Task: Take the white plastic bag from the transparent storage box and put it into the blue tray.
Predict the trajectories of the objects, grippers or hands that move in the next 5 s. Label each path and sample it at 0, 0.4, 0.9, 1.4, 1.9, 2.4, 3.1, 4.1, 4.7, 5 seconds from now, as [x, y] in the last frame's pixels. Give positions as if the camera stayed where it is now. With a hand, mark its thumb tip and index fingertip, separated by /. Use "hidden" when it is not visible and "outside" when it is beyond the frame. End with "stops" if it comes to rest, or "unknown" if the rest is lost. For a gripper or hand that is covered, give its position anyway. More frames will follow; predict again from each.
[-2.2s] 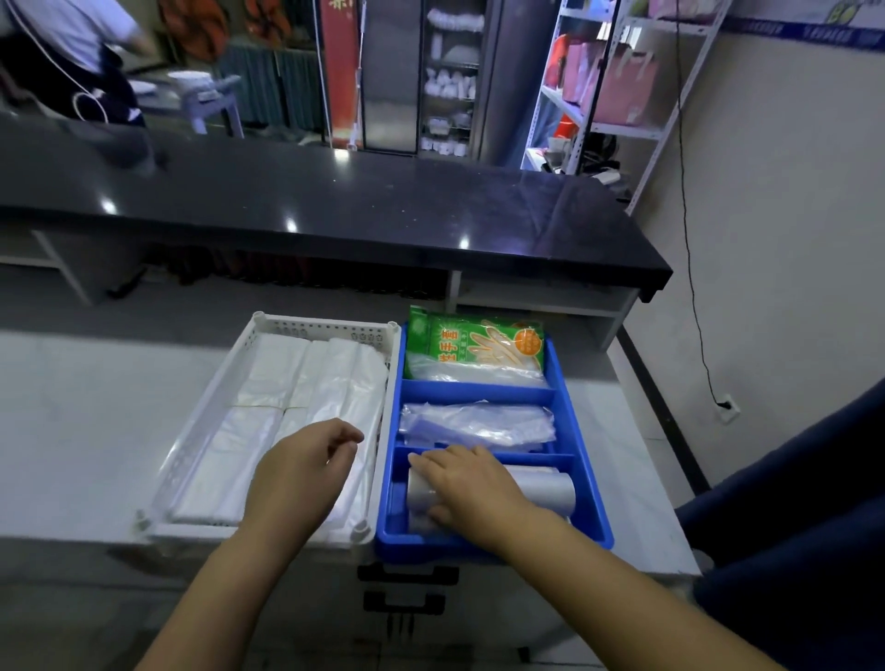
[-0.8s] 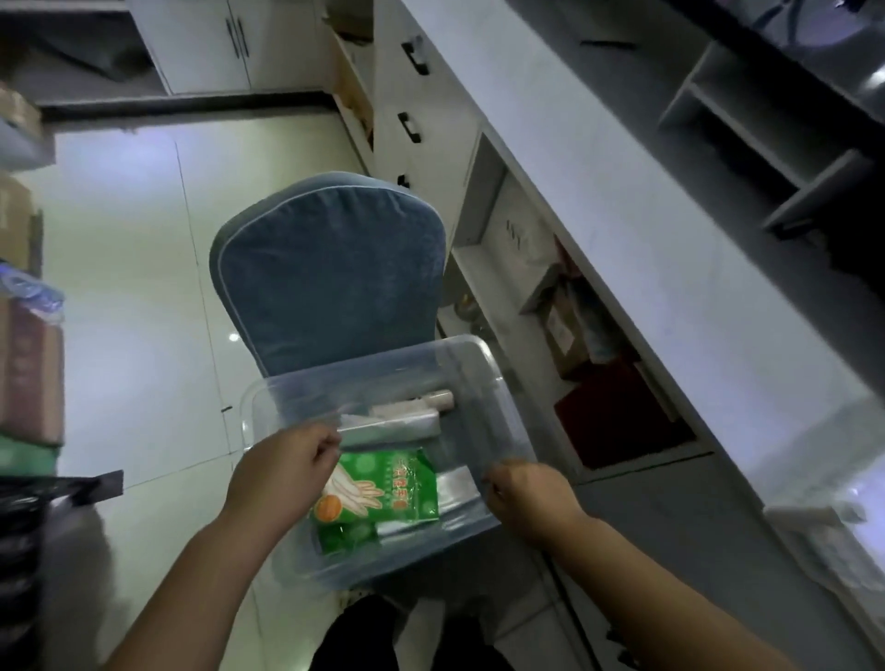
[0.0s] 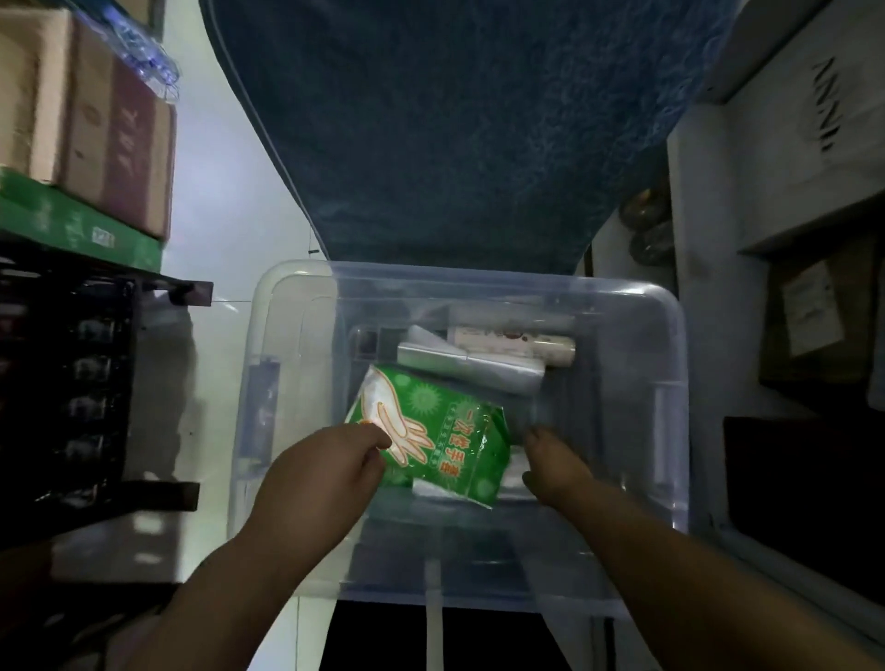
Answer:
banded bundle of white plastic bags: [477, 490] [505, 490] [541, 473] [382, 408] [318, 401] [311, 402] hidden hidden hidden hidden
folded bundle of white plastic bags: [470, 365] [470, 365] [470, 365] [470, 365] [442, 347] [460, 363] [400, 343] hidden hidden hidden
left hand: [378, 454]/[391, 440] [421, 454]/[432, 436] [421, 477]/[428, 451] [384, 397]/[390, 397] [321, 401]/[316, 396] [315, 397]/[310, 390] [271, 320]/[331, 323] unknown
right hand: [530, 471]/[527, 444] [518, 482]/[517, 453] [554, 469]/[578, 462] [427, 451]/[458, 440] [490, 366]/[478, 341] [481, 375]/[478, 361] [410, 401]/[410, 350] unknown

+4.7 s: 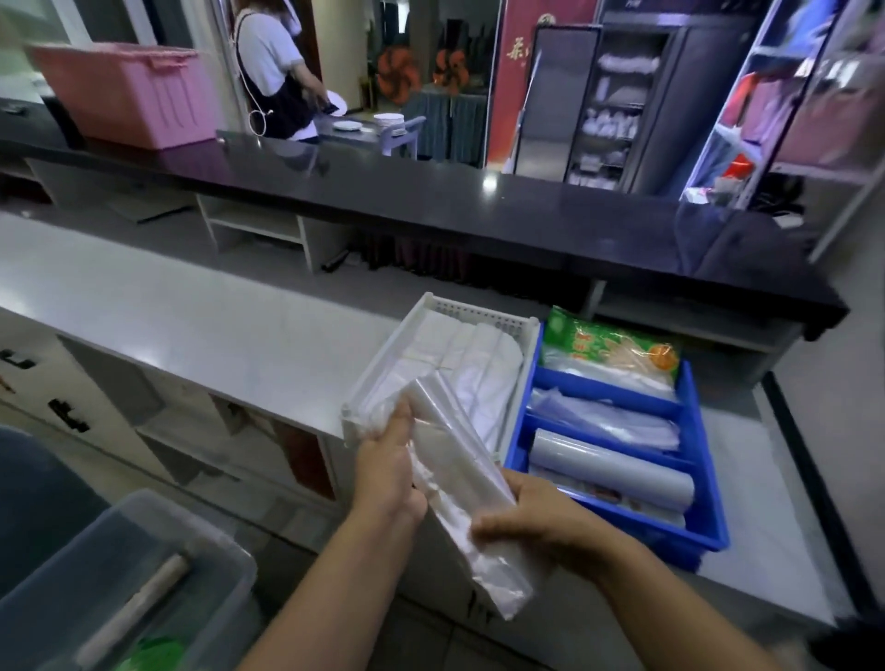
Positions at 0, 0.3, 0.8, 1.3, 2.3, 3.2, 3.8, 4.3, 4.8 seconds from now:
banded bundle of white plastic bags: [449, 491] [563, 476] [694, 427] [684, 346] [602, 378] [621, 385] [616, 387] [609, 386] [602, 383]
folded bundle of white plastic bags: [467, 470] [579, 461] [718, 415] [703, 333] [608, 361] [612, 368] [618, 375] [609, 372] [604, 371]
crumpled clear plastic bags: [606, 419] [606, 419] [606, 419] [611, 423] [616, 421] [627, 420] [611, 422] [605, 417] [597, 413]
left hand: [410, 397]/[419, 408] [492, 375]/[509, 400] [589, 359]/[591, 358] [591, 418]/[597, 399] [602, 420]/[607, 409] [617, 407]/[610, 392] [582, 408]/[590, 382] [565, 403]/[565, 400] [576, 405]/[574, 381]
right hand: [464, 527]/[458, 485] [572, 526]/[568, 495] [710, 473]/[706, 449] [704, 386]/[707, 371] [646, 385]/[638, 379] [624, 381]/[614, 374] [638, 422]/[636, 406] [632, 415]/[629, 402] [616, 404]/[619, 386]

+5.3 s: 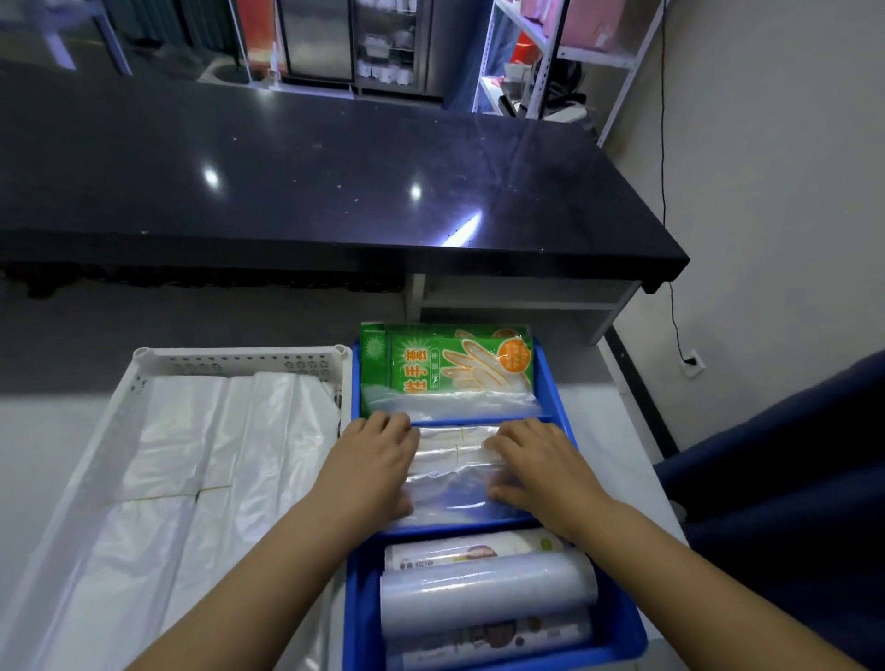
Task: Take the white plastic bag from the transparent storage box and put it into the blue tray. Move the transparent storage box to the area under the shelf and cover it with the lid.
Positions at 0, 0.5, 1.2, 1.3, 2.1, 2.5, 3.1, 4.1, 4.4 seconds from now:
banded bundle of white plastic bags: [455, 452] [447, 456] [472, 464] stops
folded bundle of white plastic bags: [455, 437] [449, 453] [491, 535] [491, 535] hidden hidden hidden hidden hidden
crumpled clear plastic bags: [454, 495] [457, 509] [500, 588] [500, 588] hidden hidden hidden hidden hidden
left hand: [410, 491]/[414, 434] [380, 490]/[415, 465] outside outside unknown
right hand: [487, 487]/[482, 444] [488, 487]/[475, 442] outside outside outside outside outside outside outside

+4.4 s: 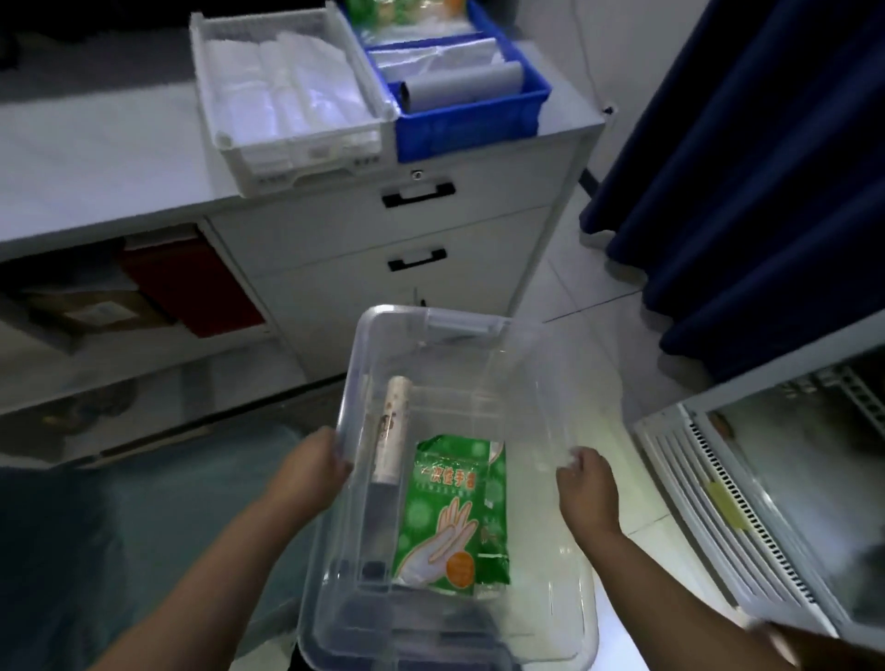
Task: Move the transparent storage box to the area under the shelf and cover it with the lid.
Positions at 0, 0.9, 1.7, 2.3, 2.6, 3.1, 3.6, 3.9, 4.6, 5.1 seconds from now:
transparent storage box: [454, 498] [680, 316] [700, 136] [636, 76] [611, 38] outside outside outside outside outside
left hand: [346, 457]/[335, 456] [616, 228]/[610, 220] [650, 65]/[644, 65] [591, 37]/[590, 30] [563, 2]/[561, 0] outside outside outside outside outside
right hand: [567, 472]/[570, 456] [828, 311]/[833, 309] [800, 108]/[820, 97] [704, 35]/[711, 24] outside outside outside outside outside outside

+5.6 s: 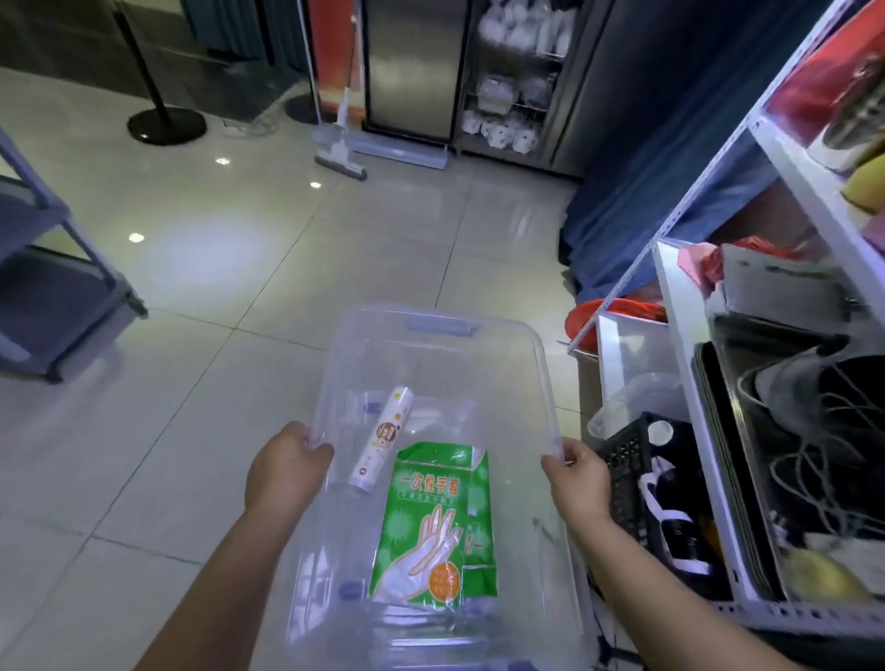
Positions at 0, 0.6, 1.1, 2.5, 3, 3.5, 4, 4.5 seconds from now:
transparent storage box: [440, 498] [512, 300] [531, 263] [515, 335] stops
transparent box lid: [636, 404] [636, 404] [636, 404] [636, 404] [636, 404] [643, 392] [587, 335] [535, 336]
left hand: [318, 444]/[313, 445] [446, 253]/[439, 254] [492, 227]/[488, 223] [492, 317]/[487, 309] [556, 342]/[558, 341] [551, 343]/[557, 344] [564, 310]/[563, 311] [511, 302]/[512, 299]
right hand: [547, 462]/[543, 458] [588, 301]/[588, 299] [592, 281]/[593, 282] [564, 346]/[569, 344] [633, 362]/[639, 364] [649, 367]/[647, 368] [537, 326]/[549, 332] [558, 368]/[567, 374]

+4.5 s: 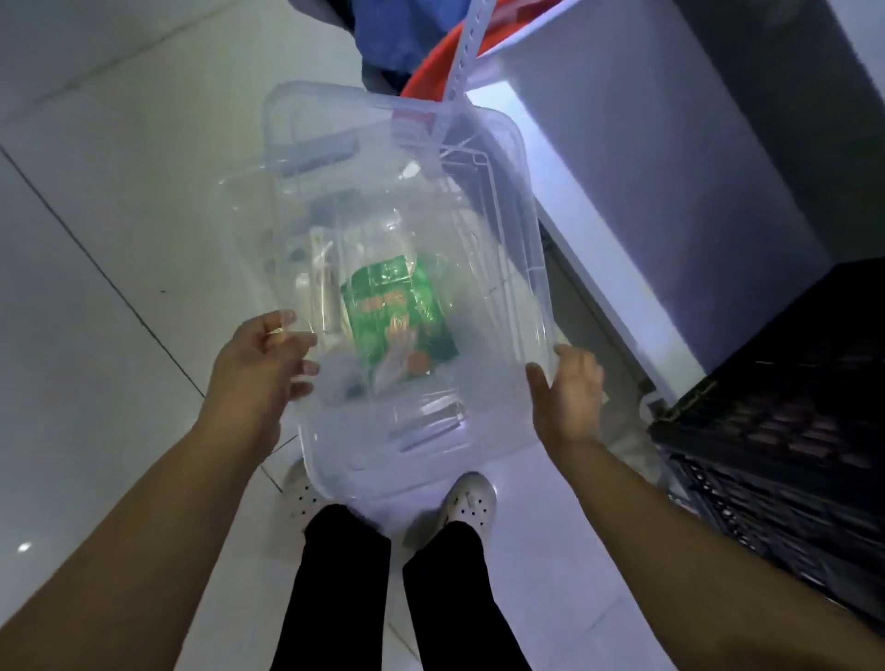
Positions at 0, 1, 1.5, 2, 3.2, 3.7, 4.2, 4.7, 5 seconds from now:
transparent box lid: [408, 291] [379, 300] [352, 298] [343, 293] [337, 297] [341, 299] [375, 318] [377, 310] [375, 319]
left hand: [303, 332]/[294, 310] [278, 366]/[258, 344] [288, 394]/[304, 393] [391, 406]/[369, 339] [395, 422]/[375, 356] [388, 420]/[373, 358] [243, 206]/[177, 152] [241, 203]/[227, 184] [223, 218]/[202, 187]
right hand: [533, 367]/[554, 354] [486, 325]/[497, 321] [477, 309]/[488, 302] [440, 387]/[472, 404] [448, 398]/[454, 417] [438, 413]/[456, 420] [300, 269]/[311, 227] [306, 274]/[316, 232] [323, 268]/[320, 235]

